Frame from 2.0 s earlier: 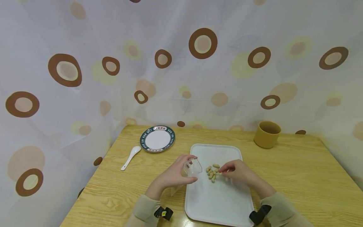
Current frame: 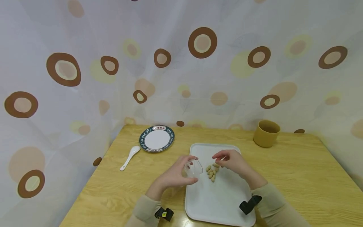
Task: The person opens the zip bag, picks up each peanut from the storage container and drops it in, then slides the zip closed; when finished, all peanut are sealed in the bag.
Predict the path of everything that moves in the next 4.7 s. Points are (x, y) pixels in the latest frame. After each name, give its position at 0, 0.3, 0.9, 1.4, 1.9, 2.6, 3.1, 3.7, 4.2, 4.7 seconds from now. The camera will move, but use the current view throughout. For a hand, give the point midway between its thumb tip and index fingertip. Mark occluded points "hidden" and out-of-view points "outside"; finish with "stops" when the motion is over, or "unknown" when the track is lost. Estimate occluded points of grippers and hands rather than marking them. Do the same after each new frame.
peanut in shell: (216, 165) (216, 165) (216, 165) (216, 165) (216, 165) (215, 157) (207, 160) (203, 165) hidden hidden
right hand: (217, 158) (219, 159) (219, 162) (219, 163) (219, 163) (218, 155) (210, 158) (206, 163) (216, 163) (219, 166)

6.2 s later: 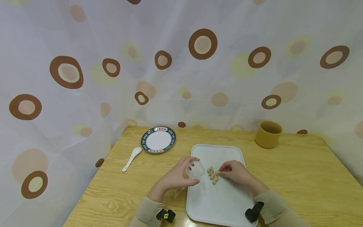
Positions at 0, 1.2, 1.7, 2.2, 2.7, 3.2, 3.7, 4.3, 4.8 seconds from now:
peanut in shell: (218, 173) (206, 164) hidden hidden hidden hidden hidden hidden hidden
peanut in shell: (215, 180) (215, 180) (215, 180) (215, 180) (215, 180) (215, 180) (215, 180) (215, 179) (211, 168)
right hand: (222, 171) (211, 162) (209, 162) (215, 165) (217, 171) (218, 175) (218, 177) (218, 176) (215, 165)

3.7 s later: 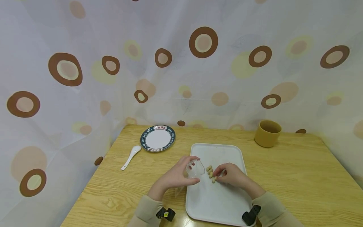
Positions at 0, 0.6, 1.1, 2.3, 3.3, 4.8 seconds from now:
peanut in shell: (214, 180) (214, 178) (210, 167) hidden hidden hidden
right hand: (218, 176) (217, 175) (214, 164) (210, 158) (216, 167) (216, 170)

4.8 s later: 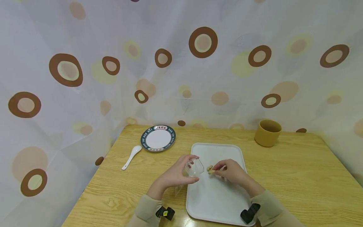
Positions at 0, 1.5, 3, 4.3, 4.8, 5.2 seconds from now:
peanut in shell: (210, 171) (210, 171) (211, 171) (211, 164) (205, 159) (201, 161)
right hand: (216, 169) (211, 160) (215, 168) (215, 163) (210, 158) (206, 160)

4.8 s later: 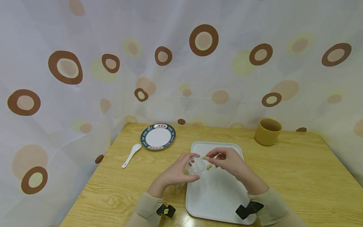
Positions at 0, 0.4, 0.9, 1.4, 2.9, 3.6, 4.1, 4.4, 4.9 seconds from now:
peanut in shell: (209, 166) (209, 166) (209, 166) (209, 166) (209, 166) (208, 167) (208, 155) (202, 157) hidden
right hand: (210, 157) (206, 159) (209, 157) (214, 158) (214, 165) (214, 165) (214, 155) (209, 156) (207, 160)

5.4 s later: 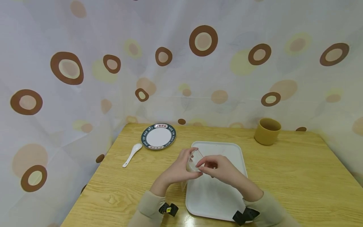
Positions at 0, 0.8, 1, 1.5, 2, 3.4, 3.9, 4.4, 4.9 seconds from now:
clear zip bag: (195, 165) (199, 167) (203, 167) (206, 164) (204, 165) (206, 168) (209, 171) (207, 171) (207, 166)
left hand: (203, 158) (199, 150) (199, 152) (200, 152) (201, 151) (207, 156) (210, 158) (210, 158) (207, 153)
right hand: (202, 166) (211, 156) (214, 154) (221, 149) (220, 152) (216, 155) (214, 157) (215, 159) (220, 154)

